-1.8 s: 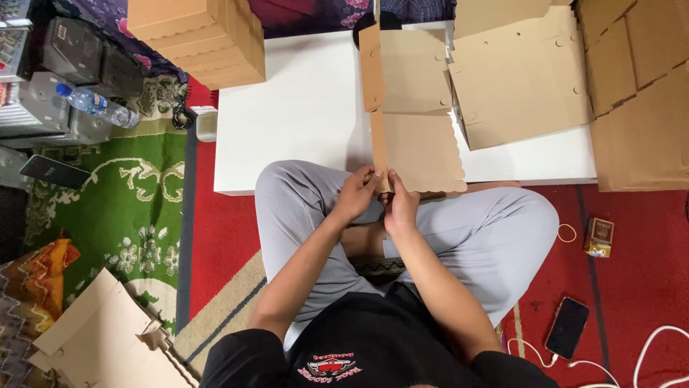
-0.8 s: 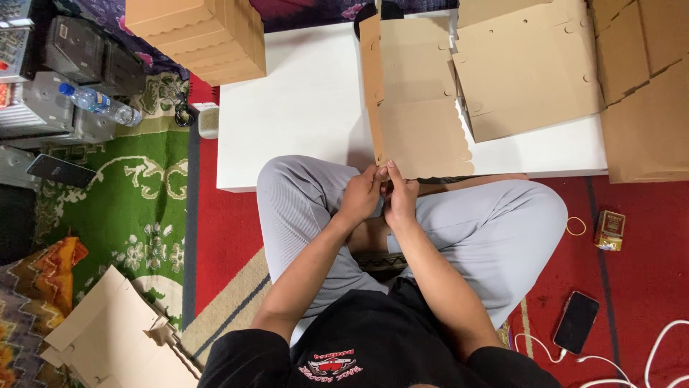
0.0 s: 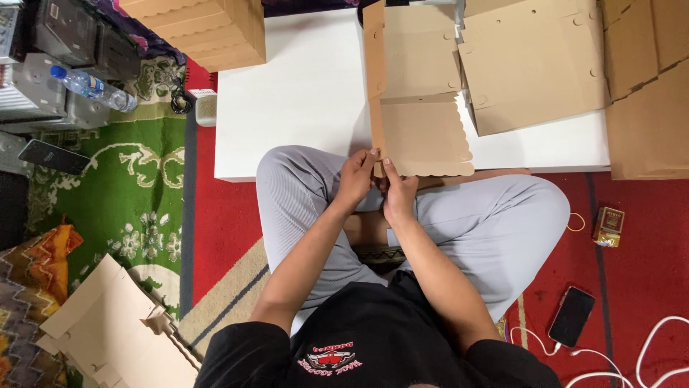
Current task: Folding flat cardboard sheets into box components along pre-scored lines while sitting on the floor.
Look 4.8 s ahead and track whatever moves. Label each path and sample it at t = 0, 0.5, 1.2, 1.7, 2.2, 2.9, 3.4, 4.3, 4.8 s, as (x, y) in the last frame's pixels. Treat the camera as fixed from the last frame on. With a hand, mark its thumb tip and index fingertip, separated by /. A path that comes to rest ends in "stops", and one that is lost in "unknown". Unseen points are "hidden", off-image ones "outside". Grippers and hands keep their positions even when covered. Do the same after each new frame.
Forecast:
brown die-cut cardboard box blank: (417, 95) (417, 96) (413, 118) (412, 141) (414, 139) (415, 128) (417, 116) (419, 111) (419, 109)
left hand: (375, 149)/(383, 167) (374, 154)/(377, 170) (365, 151)/(370, 161) (356, 146)/(358, 154) (359, 139)/(361, 151) (369, 152)/(368, 162) (377, 160)/(374, 175) (387, 162)/(380, 181) (391, 165)/(381, 185)
right hand: (382, 158)/(383, 162) (384, 160)/(388, 162) (374, 179)/(378, 185) (359, 213)/(361, 222) (356, 212)/(359, 224) (373, 185)/(376, 195) (384, 175)/(389, 179) (388, 168)/(394, 168) (392, 162)/(395, 168)

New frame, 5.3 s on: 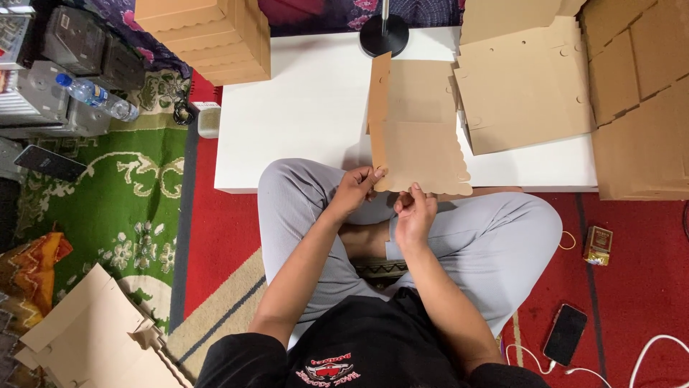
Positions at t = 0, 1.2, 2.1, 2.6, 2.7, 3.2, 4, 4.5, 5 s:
brown die-cut cardboard box blank: (416, 125) (401, 133) (398, 133) (395, 133) (395, 133) (398, 127) (387, 125) (367, 124) (368, 130)
left hand: (381, 168)/(373, 187) (342, 152)/(351, 160) (411, 210)/(403, 216) (395, 186)/(394, 198) (389, 183)/(388, 180) (363, 180)/(371, 161) (340, 171)/(337, 136) (325, 168)/(316, 132) (328, 168)/(321, 133)
right hand: (415, 183)/(415, 189) (436, 194)/(421, 180) (413, 194)/(428, 177) (412, 191)/(439, 176) (412, 190)/(439, 174) (420, 190)/(445, 173) (418, 197)/(429, 174) (400, 193)/(406, 174) (402, 192)/(406, 175)

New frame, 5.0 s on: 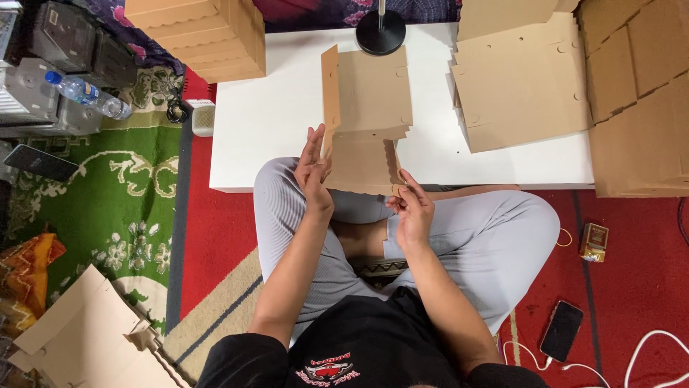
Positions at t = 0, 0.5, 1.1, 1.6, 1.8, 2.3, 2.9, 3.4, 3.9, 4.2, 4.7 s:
left hand: (326, 166)/(319, 131) (398, 205)/(403, 198) (398, 196)/(401, 194) (387, 186)/(396, 181) (385, 185)/(396, 181) (393, 184)/(393, 182) (394, 185)/(392, 182) (391, 183)/(389, 182) (394, 187)/(394, 185) (394, 197)/(398, 190) (396, 196)/(398, 190)
right hand: (401, 190)/(404, 172) (404, 188)/(408, 171) (404, 187)/(403, 172) (401, 185)/(399, 174) (398, 186)/(398, 180) (395, 185)/(395, 183) (395, 185)/(396, 181) (397, 183)/(407, 176) (398, 178)/(394, 173) (396, 178)/(396, 177) (394, 189)/(398, 179)

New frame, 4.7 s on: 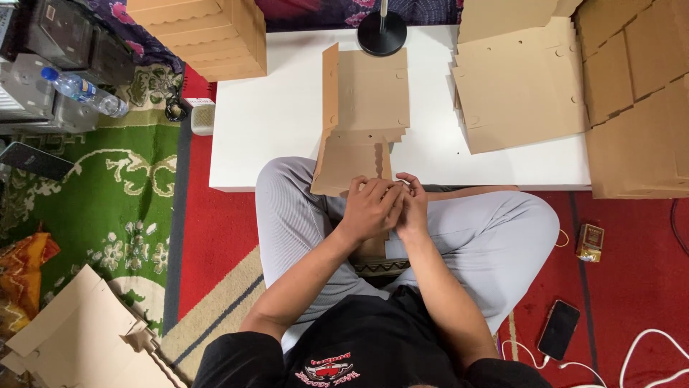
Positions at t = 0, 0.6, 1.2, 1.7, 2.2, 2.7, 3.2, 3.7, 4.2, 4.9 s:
brown die-cut cardboard box blank: (363, 129) (363, 129) (363, 129) (365, 133) (366, 137) (362, 141) (357, 165) (355, 168) (350, 152) (349, 161)
left hand: (398, 195)/(400, 190) (401, 196)/(400, 191) (398, 201)/(394, 189) (383, 198)/(391, 195) (382, 201)/(382, 204) (381, 217)/(382, 217) (381, 248)/(387, 246) (379, 254)/(388, 250) (381, 225)/(390, 219) (377, 240)/(384, 237)
right hand: (395, 189)/(399, 179) (394, 186)/(398, 180) (393, 185)/(398, 179) (392, 188)/(394, 177) (381, 191)/(382, 185) (379, 191)/(380, 193) (383, 186)/(383, 191) (384, 182)/(381, 189) (382, 200)/(376, 205) (378, 197)/(379, 211)

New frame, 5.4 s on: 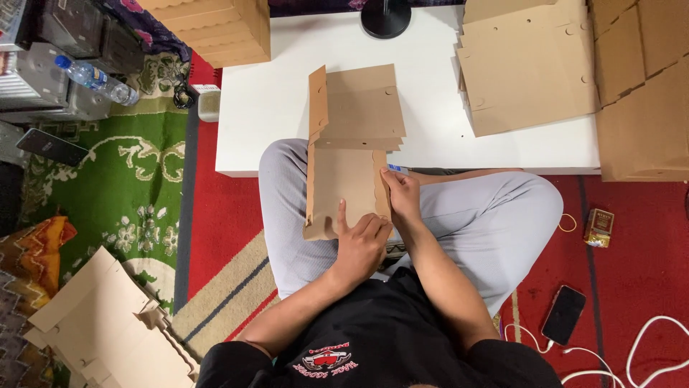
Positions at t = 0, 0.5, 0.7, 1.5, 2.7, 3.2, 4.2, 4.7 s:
brown die-cut cardboard box blank: (351, 147) (356, 150) (359, 149) (370, 145) (400, 102) (405, 105) (400, 113) (399, 93)
left hand: (380, 227)/(388, 227) (388, 233)/(396, 230) (390, 236)/(396, 233) (351, 137)/(337, 123) (361, 78)/(352, 63) (366, 80)/(365, 65) (357, 80)/(356, 76) (355, 75)/(354, 63)
right hand: (384, 173)/(383, 182) (387, 169)/(393, 155) (390, 170)/(405, 147) (399, 169)/(402, 144) (439, 87)/(442, 80) (448, 76)/(444, 91) (438, 82)/(441, 80) (439, 83)/(437, 91)

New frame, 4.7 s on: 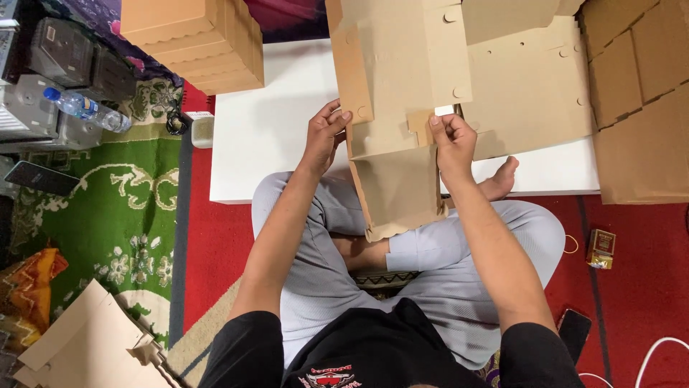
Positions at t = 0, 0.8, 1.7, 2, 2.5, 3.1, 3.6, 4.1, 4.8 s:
left hand: (350, 111)/(348, 98) (351, 114)/(349, 97) (343, 111)/(340, 97) (344, 112)/(342, 97) (346, 113)/(344, 97) (352, 114)/(350, 94) (356, 118)/(353, 97) (352, 125)/(352, 111) (358, 130)/(359, 114)
right hand: (435, 117)/(434, 125) (435, 116)/(436, 116) (428, 130)/(431, 114) (432, 126)/(441, 105) (440, 123)/(437, 100) (436, 116)/(444, 106) (444, 111)/(439, 118) (443, 115)/(445, 114) (451, 112)/(446, 119)

